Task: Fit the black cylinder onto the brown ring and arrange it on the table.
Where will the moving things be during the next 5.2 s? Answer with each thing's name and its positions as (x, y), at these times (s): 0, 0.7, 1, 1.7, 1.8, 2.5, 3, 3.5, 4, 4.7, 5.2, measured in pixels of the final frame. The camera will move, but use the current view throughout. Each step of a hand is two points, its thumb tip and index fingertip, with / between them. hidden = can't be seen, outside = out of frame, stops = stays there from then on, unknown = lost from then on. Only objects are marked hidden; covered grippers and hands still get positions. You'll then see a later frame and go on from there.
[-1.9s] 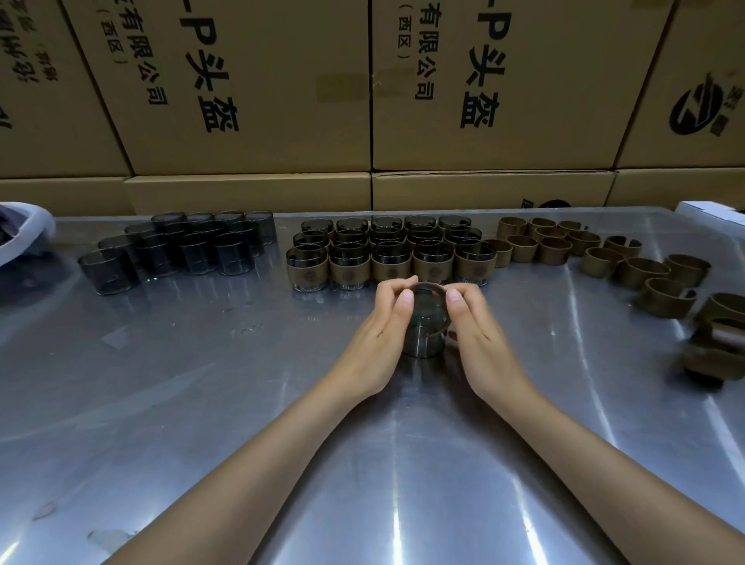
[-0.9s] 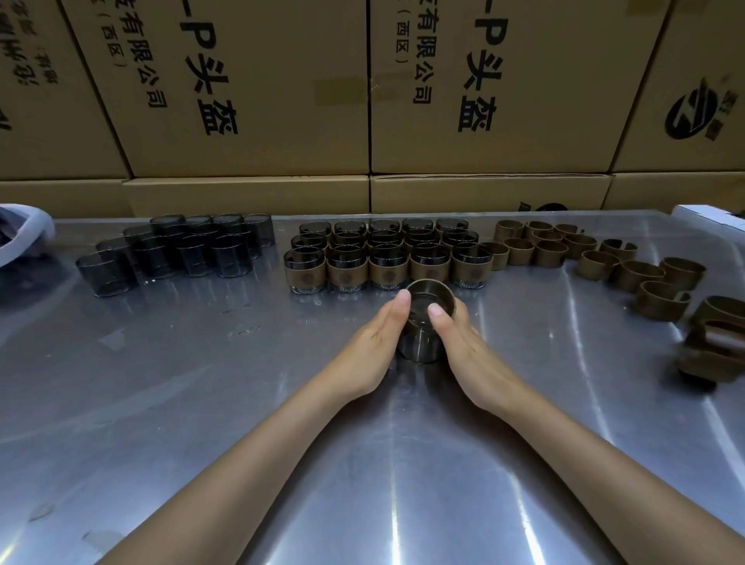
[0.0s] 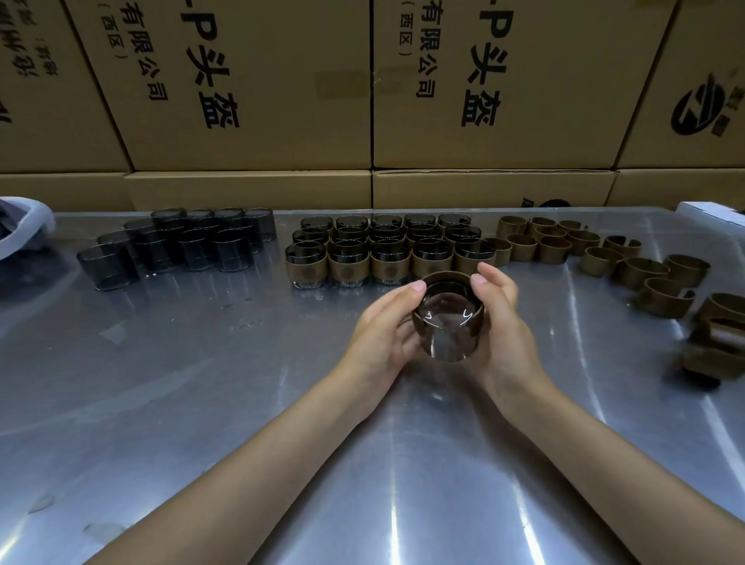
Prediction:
smoky black glass cup: (448, 325) (432, 316) (446, 315) (448, 356) (450, 356) (456, 344) (471, 306) (483, 281) stops
brown split ring sleeve: (448, 298) (433, 302) (446, 312) (447, 338) (448, 338) (456, 352) (471, 314) (481, 289) stops
left hand: (425, 291)/(439, 291) (424, 290)/(447, 297) (426, 291)/(459, 301) (409, 265)/(416, 332) (414, 266)/(414, 330) (469, 341)/(445, 346) (482, 326)/(452, 285) (474, 301)/(457, 263) (479, 294)/(456, 264) (439, 326)/(450, 324) (284, 292)/(285, 285)
right hand: (471, 281)/(470, 261) (455, 297)/(415, 306) (488, 306)/(428, 303) (470, 275)/(461, 327) (471, 268)/(463, 325) (481, 275)/(474, 326) (507, 281)/(492, 279) (493, 288)/(507, 256) (494, 292)/(513, 252) (463, 316)/(452, 321) (402, 347)/(386, 354)

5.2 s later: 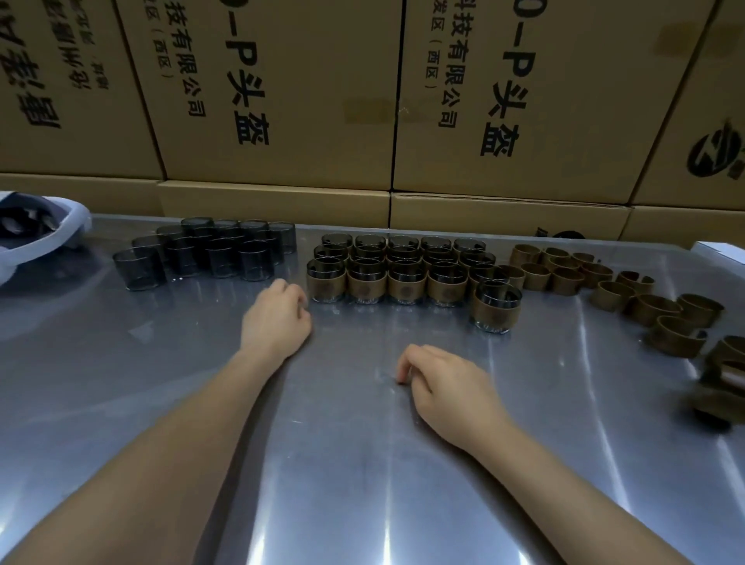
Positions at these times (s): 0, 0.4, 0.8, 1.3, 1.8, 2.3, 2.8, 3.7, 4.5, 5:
smoky black glass cup: (138, 269) (138, 269) (193, 286) (285, 313) (438, 329) (425, 328) (427, 336) (431, 340) (436, 314) (430, 321)
left hand: (302, 304)/(303, 298) (189, 286)/(154, 263) (167, 280)/(157, 271) (291, 334)/(271, 340) (450, 348)/(437, 336) (461, 343)/(428, 299) (409, 291)/(419, 307) (416, 295)/(413, 313) (388, 294)/(447, 318) (405, 288)/(435, 309)
right hand: (415, 366)/(399, 371) (420, 364)/(404, 372) (418, 365)/(406, 374) (423, 360)/(405, 366) (412, 355)/(417, 309) (409, 355)/(414, 304) (393, 361)/(411, 302) (394, 365)/(410, 305) (404, 340)/(441, 295) (400, 343)/(427, 283)

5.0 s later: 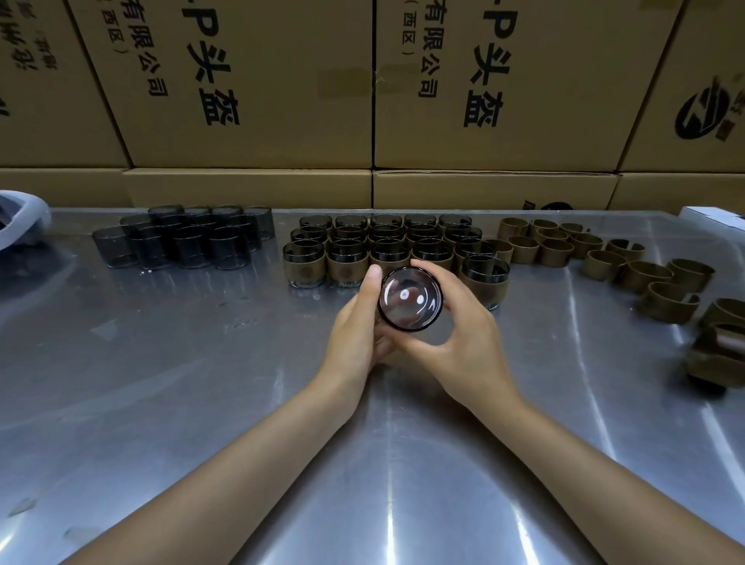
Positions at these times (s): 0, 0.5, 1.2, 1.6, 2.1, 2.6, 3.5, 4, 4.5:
smoky black glass cup: (410, 299) (404, 315) (420, 303) (403, 326) (407, 305) (417, 305) (417, 308) (424, 304) (416, 311)
left hand: (384, 266)/(418, 287) (426, 295)/(422, 298) (388, 279)/(411, 279) (425, 298)/(402, 299) (410, 298)/(399, 283) (400, 285)/(409, 282) (409, 305)/(406, 291) (411, 294)/(412, 285) (426, 327)/(397, 271)
right hand: (381, 326)/(408, 259) (379, 344)/(390, 274) (393, 329)/(416, 274) (389, 355)/(388, 289) (429, 273)/(404, 288) (434, 320)/(424, 266) (429, 320)/(426, 265) (427, 311)/(425, 276) (396, 343)/(417, 289)

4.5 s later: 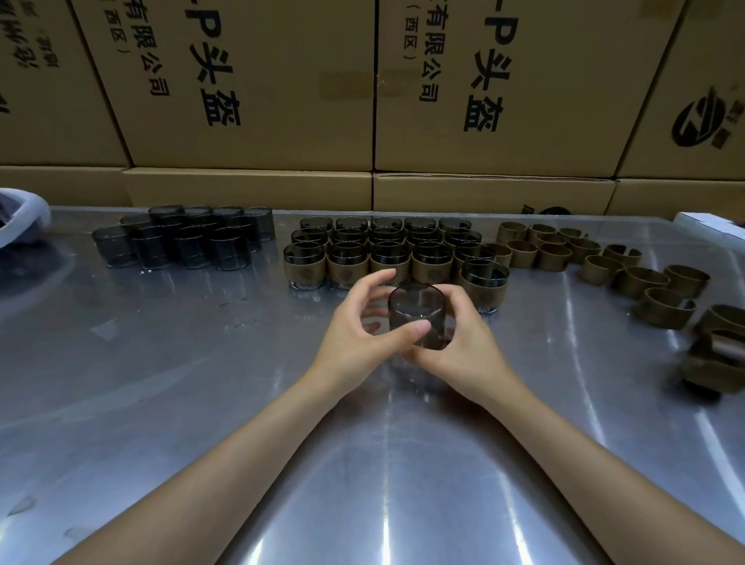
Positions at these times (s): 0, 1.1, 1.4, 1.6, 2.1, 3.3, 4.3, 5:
smoky black glass cup: (417, 315) (424, 336) (424, 336) (424, 336) (424, 336) (420, 333) (424, 324) (437, 323)
brown split ring sleeve: (717, 347) (738, 332) (677, 323) (577, 295) (447, 309) (424, 301) (425, 288) (434, 291)
left hand: (427, 330)/(398, 274) (397, 289)/(407, 285) (398, 291)/(412, 287) (398, 292)/(414, 288) (427, 315)/(436, 312) (411, 296)/(432, 292) (413, 283)/(450, 294) (425, 302)/(437, 301)
right hand: (396, 346)/(417, 292) (659, 326)/(677, 304) (645, 328)/(652, 295) (590, 288)/(580, 252) (471, 285)/(451, 267) (437, 289)/(409, 286) (432, 282)/(423, 279) (440, 295)/(437, 274)

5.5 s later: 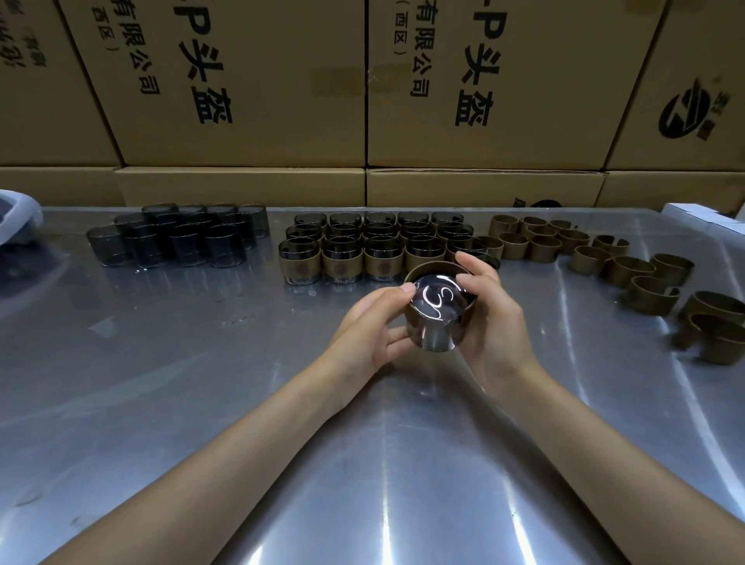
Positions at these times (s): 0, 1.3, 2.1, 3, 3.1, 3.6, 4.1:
smoky black glass cup: (436, 312) (430, 336) (429, 355) (430, 324) (423, 316) (430, 284) (430, 276)
brown split ring sleeve: (440, 285) (432, 315) (432, 348) (432, 332) (424, 325) (431, 291) (431, 282)
left hand: (413, 290)/(424, 290) (383, 255)/(422, 317) (382, 272)/(395, 338) (437, 344)/(419, 326) (431, 335)/(413, 303) (430, 295)/(400, 270) (432, 284)/(398, 265)
right hand: (450, 281)/(446, 256) (456, 257)/(411, 307) (465, 254)/(445, 333) (461, 275)/(435, 303) (481, 275)/(463, 273) (471, 296)/(496, 262) (468, 296)/(494, 263)

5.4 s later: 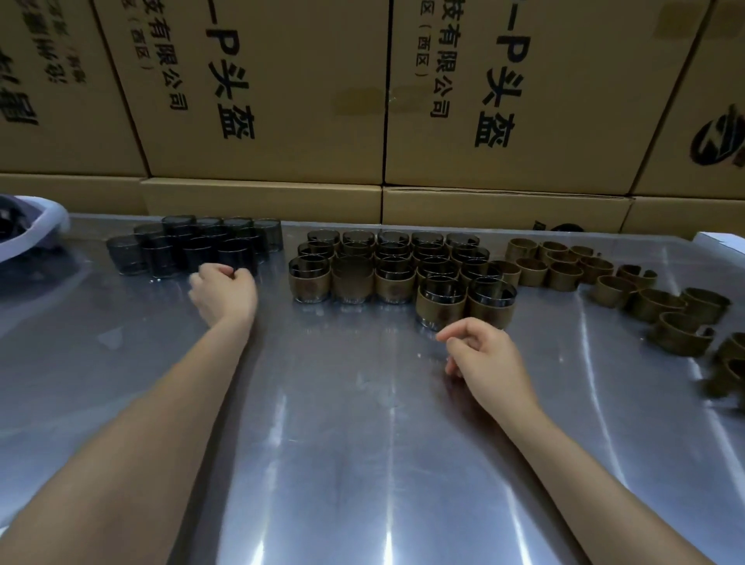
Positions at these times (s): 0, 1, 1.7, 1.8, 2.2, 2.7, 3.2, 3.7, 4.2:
smoky black glass cup: (235, 255) (306, 316) (424, 331) (416, 332) (408, 338) (409, 333) (417, 325) (388, 333) (414, 316)
left hand: (235, 272)/(234, 278) (316, 328)/(309, 328) (424, 358)/(403, 276) (431, 352)/(403, 283) (445, 351)/(417, 313) (393, 302)/(410, 301) (432, 350)/(411, 299) (376, 289)/(412, 310) (393, 304)/(422, 311)
right hand: (451, 340)/(435, 341) (451, 341)/(433, 341) (409, 360)/(426, 312) (404, 364)/(422, 311) (399, 369)/(411, 312) (398, 369)/(417, 309) (403, 358)/(427, 315) (375, 368)/(399, 305) (382, 347)/(425, 294)

